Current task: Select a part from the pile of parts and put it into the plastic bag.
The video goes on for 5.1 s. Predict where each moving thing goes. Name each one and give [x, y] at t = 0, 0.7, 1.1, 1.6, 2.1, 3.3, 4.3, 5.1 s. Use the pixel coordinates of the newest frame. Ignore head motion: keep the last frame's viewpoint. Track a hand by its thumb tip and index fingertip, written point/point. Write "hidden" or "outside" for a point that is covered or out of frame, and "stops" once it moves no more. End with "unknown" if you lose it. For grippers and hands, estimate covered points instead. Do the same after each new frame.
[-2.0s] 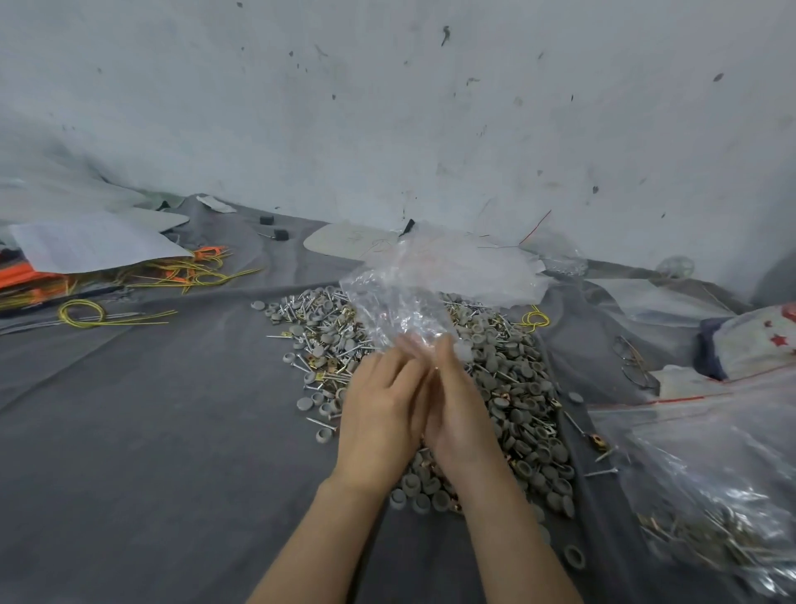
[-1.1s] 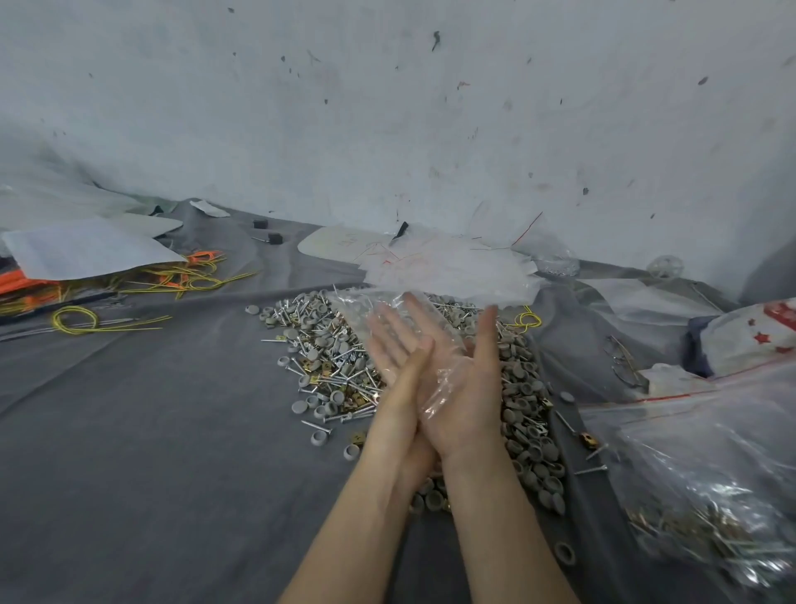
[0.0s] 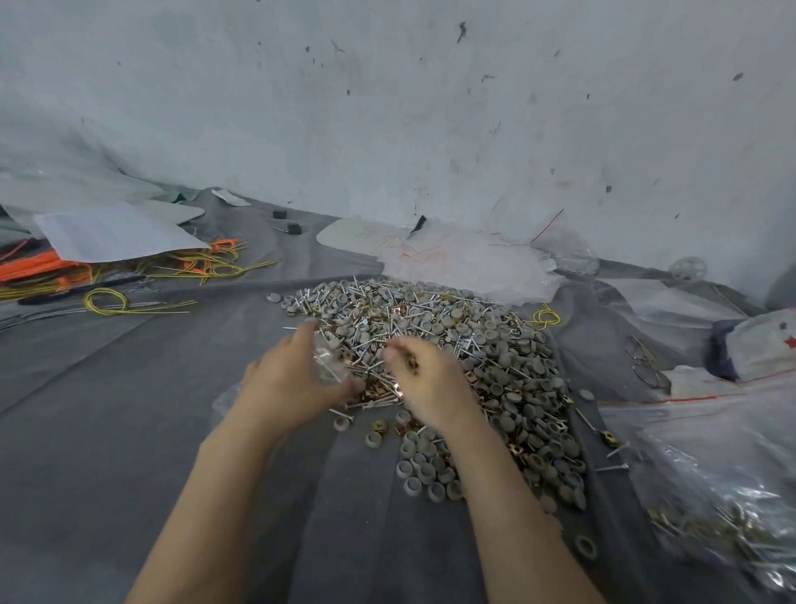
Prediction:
small clear zip bag: [311, 371] [271, 420] [279, 416] [290, 424] [288, 424] [288, 425] [296, 421] [314, 420]
brass square clip: hidden hidden [455, 349] hidden hidden hidden hidden [324, 425]
brass square clip: hidden hidden hidden hidden hidden [440, 370] hidden [338, 421]
left hand: [365, 377]/[319, 313] [394, 386]/[347, 320] [402, 377]/[355, 310] [403, 394]/[362, 322] [403, 390]/[360, 323] [405, 392]/[360, 323] [421, 385]/[390, 318] [435, 369]/[434, 364]
right hand: [379, 344]/[382, 339] [445, 365]/[440, 363] [456, 349]/[454, 333] [398, 361]/[400, 358] [428, 380]/[420, 363] [441, 370]/[440, 369] [430, 358]/[430, 352] [435, 367]/[428, 359]

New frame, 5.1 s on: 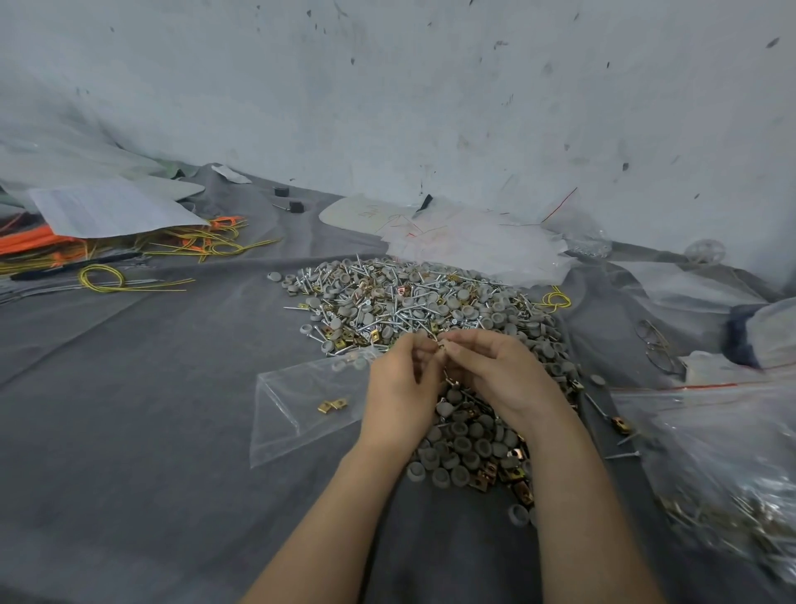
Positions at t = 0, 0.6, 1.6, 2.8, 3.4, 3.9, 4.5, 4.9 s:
small clear zip bag: [313, 401] [313, 401] [293, 402] [303, 381] [357, 309] [345, 298] [357, 293] [349, 352]
left hand: [440, 351]/[439, 346] [431, 343]/[432, 341] [431, 371]/[390, 298] [419, 368]/[367, 292] [300, 221]/[351, 209] [294, 214]/[335, 209] [343, 203]/[342, 196] [425, 334]/[390, 269]
right hand: [440, 349]/[433, 340] [446, 327]/[437, 330] [455, 336]/[450, 328] [441, 339]/[429, 335] [441, 337]/[428, 336] [422, 313]/[407, 350] [436, 339]/[429, 321] [447, 316]/[456, 311]

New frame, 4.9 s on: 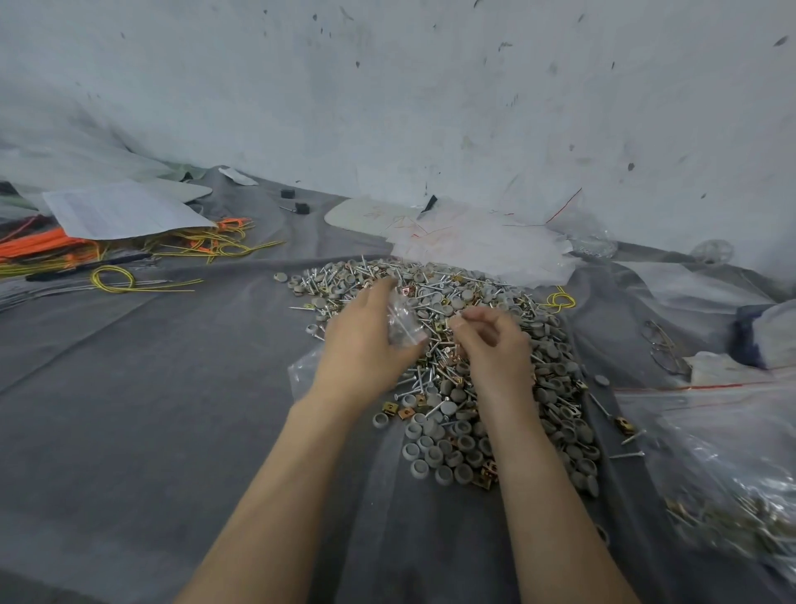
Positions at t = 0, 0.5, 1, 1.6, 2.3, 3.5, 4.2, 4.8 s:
small clear zip bag: [354, 351] [320, 396] [317, 395] [318, 396] [320, 395] [326, 403] [315, 400] [304, 401]
left hand: [429, 334]/[394, 270] [423, 355]/[388, 300] [419, 362]/[387, 302] [419, 365]/[390, 304] [419, 368]/[392, 305] [428, 379]/[408, 312] [413, 370]/[384, 305] [402, 367]/[367, 301]
right hand: [451, 316]/[460, 311] [458, 338]/[460, 335] [466, 326]/[463, 330] [453, 331]/[439, 324] [471, 342]/[468, 342] [463, 352]/[464, 346] [425, 338]/[412, 325] [473, 357]/[473, 351]

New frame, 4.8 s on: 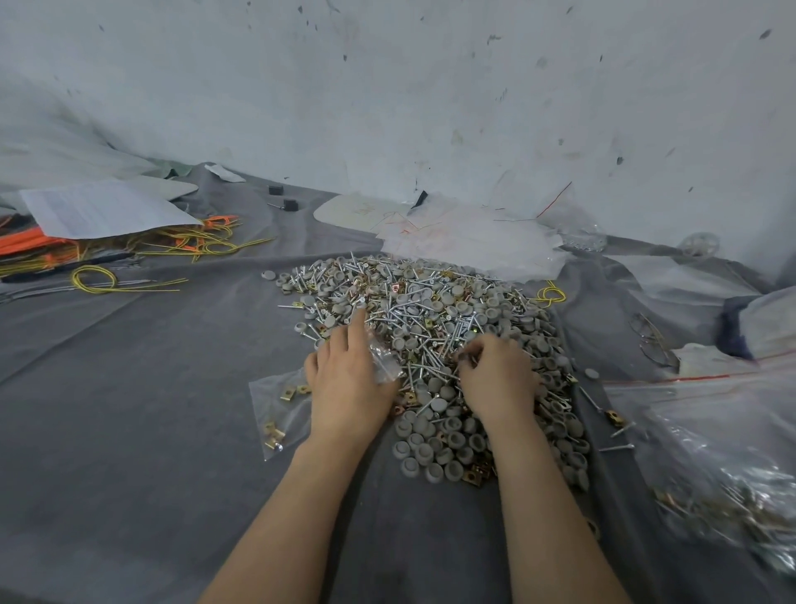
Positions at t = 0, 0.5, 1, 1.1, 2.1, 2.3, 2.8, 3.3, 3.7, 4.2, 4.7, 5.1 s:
small clear zip bag: [292, 401] [286, 403] [285, 403] [285, 405] [286, 407] [299, 405] [284, 403] [276, 405] [278, 403] [308, 316] [340, 356] [341, 325]
brass square clip: hidden hidden hidden hidden hidden [425, 359] [433, 344] hidden hidden hidden hidden hidden
left hand: [392, 364]/[356, 297] [385, 364]/[349, 298] [390, 363]/[351, 296] [392, 363]/[352, 296] [396, 372]/[366, 308] [422, 373]/[411, 306] [418, 396]/[370, 309] [385, 360]/[345, 297] [387, 358]/[345, 298] [345, 262]/[289, 221] [404, 342]/[372, 275] [383, 309]/[333, 262]
right hand: [464, 353]/[464, 347] [402, 390]/[401, 381] [406, 392]/[412, 378] [409, 388]/[412, 373] [411, 378]/[412, 377] [423, 354]/[421, 350] [439, 333]/[435, 327] [414, 338]/[416, 343] [420, 360]/[423, 355] [411, 367]/[408, 365] [429, 292]/[434, 281] [422, 300]/[415, 295]

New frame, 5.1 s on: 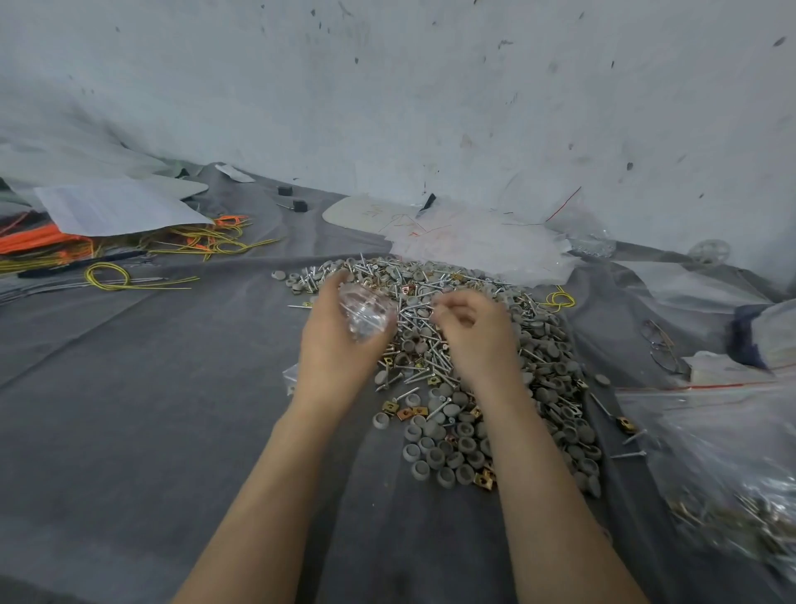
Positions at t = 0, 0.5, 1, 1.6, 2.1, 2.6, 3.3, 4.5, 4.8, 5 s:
small clear zip bag: [354, 326] [285, 314] [293, 393] stops
silver screw: hidden hidden [407, 376] [429, 353] hidden hidden hidden hidden hidden hidden
silver screw: hidden hidden hidden hidden hidden hidden hidden [428, 327] [391, 334] hidden
left hand: [396, 311]/[347, 263] [318, 261]/[261, 220] [385, 359]/[348, 290] [389, 360]/[350, 294] [390, 364]/[353, 294] [392, 364]/[355, 297] [386, 366]/[355, 298] [389, 372]/[360, 299] stops
right hand: [434, 303]/[427, 298] [380, 371]/[395, 385] [408, 369]/[407, 373] [411, 346]/[410, 340] [412, 373]/[412, 354] [380, 319]/[379, 317] [416, 337]/[422, 333] [418, 328]/[426, 322] [398, 333]/[392, 329] [420, 377]/[413, 364]

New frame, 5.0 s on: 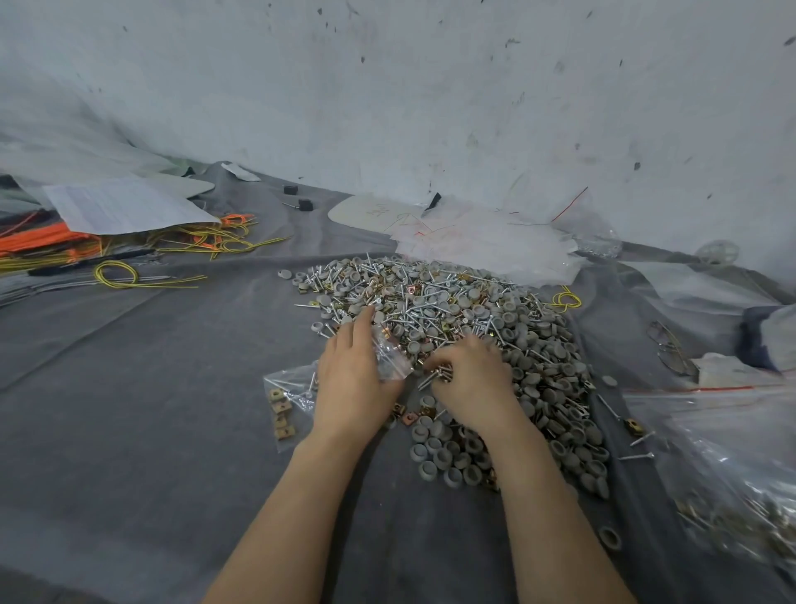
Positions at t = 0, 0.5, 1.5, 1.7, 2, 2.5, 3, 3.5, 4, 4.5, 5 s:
gray plastic cap: hidden hidden hidden hidden hidden [426, 352] [416, 328] hidden hidden hidden hidden
left hand: [396, 374]/[369, 299] [396, 373]/[368, 299] [399, 366]/[368, 298] [394, 358]/[360, 294] [385, 343]/[340, 289] [393, 361]/[355, 295] [394, 359]/[360, 296] [385, 345]/[342, 284] [399, 367]/[367, 299] [392, 352]/[348, 291] [401, 368]/[371, 301]
right hand: [427, 376]/[419, 363] [428, 375]/[427, 363] [415, 327]/[415, 317] [417, 465]/[433, 418] [422, 375]/[411, 352] [433, 341]/[447, 340] [417, 320]/[406, 321] [383, 415]/[379, 395] [398, 338]/[405, 336] [387, 387]/[393, 372] [401, 337]/[390, 335]

